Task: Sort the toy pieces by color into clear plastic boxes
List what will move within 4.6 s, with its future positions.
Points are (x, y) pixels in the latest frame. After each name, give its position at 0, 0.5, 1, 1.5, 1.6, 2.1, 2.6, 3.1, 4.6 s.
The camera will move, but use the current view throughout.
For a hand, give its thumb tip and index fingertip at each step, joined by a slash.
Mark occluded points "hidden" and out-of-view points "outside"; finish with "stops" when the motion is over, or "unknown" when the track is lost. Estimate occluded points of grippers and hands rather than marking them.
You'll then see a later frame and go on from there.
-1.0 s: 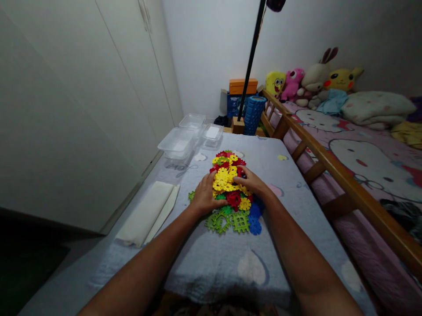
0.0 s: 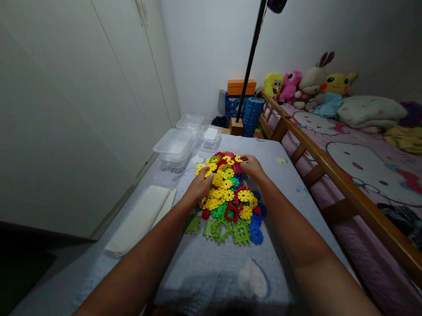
right hand: (240, 165)/(237, 160) (224, 164)/(228, 160) (232, 173)/(227, 174) (255, 212)/(254, 184) (256, 228)/(256, 189) (241, 212)/(248, 178) (240, 189)/(249, 171) (229, 172)/(236, 156) (226, 167)/(224, 160)

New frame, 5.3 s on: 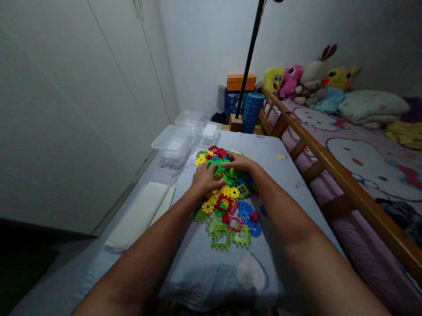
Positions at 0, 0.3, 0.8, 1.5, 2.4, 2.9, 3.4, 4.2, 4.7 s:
left hand: (224, 181)/(217, 166) (216, 171)/(211, 166) (219, 175)/(214, 158) (224, 162)/(228, 160) (225, 191)/(223, 175) (218, 220)/(215, 187) (218, 205)/(212, 184) (225, 198)/(220, 170) (212, 164)/(212, 160)
right hand: (220, 167)/(222, 156) (233, 175)/(224, 167) (254, 179)/(254, 168) (246, 189)/(247, 165) (239, 176)/(237, 166) (226, 188)/(220, 185) (258, 187)/(259, 177) (227, 188)/(226, 171) (238, 158)/(238, 157)

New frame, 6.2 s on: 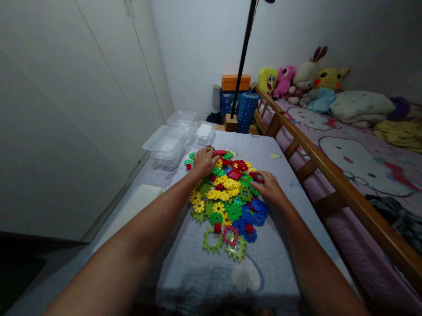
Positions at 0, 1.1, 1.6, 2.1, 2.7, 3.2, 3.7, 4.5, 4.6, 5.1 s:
left hand: (218, 156)/(216, 156) (214, 169)/(213, 163) (225, 169)/(224, 166) (214, 205)/(210, 181) (221, 219)/(218, 181) (228, 203)/(225, 173) (219, 166)/(214, 161) (215, 190)/(211, 177) (214, 188)/(209, 176) (211, 186)/(208, 174)
right hand: (252, 182)/(251, 174) (243, 169)/(237, 158) (242, 164)/(243, 171) (252, 180)/(251, 180) (242, 212)/(242, 189) (233, 199)/(235, 179) (235, 167)/(236, 163) (226, 173)/(224, 167) (224, 178)/(218, 174) (242, 160)/(240, 161)

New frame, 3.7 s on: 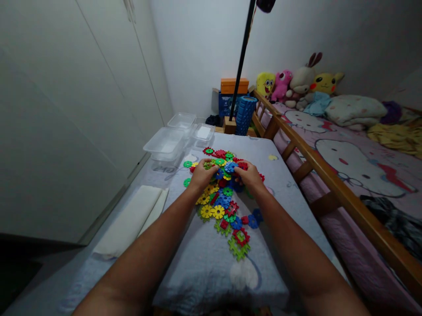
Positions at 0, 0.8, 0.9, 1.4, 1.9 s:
left hand: (218, 167)/(213, 162) (214, 191)/(210, 178) (213, 189)/(209, 177) (210, 186)/(208, 175) (203, 178)/(200, 171)
right hand: (233, 168)/(234, 164) (225, 174)/(223, 168) (222, 179)/(217, 175) (240, 161)/(238, 162) (222, 175)/(220, 170)

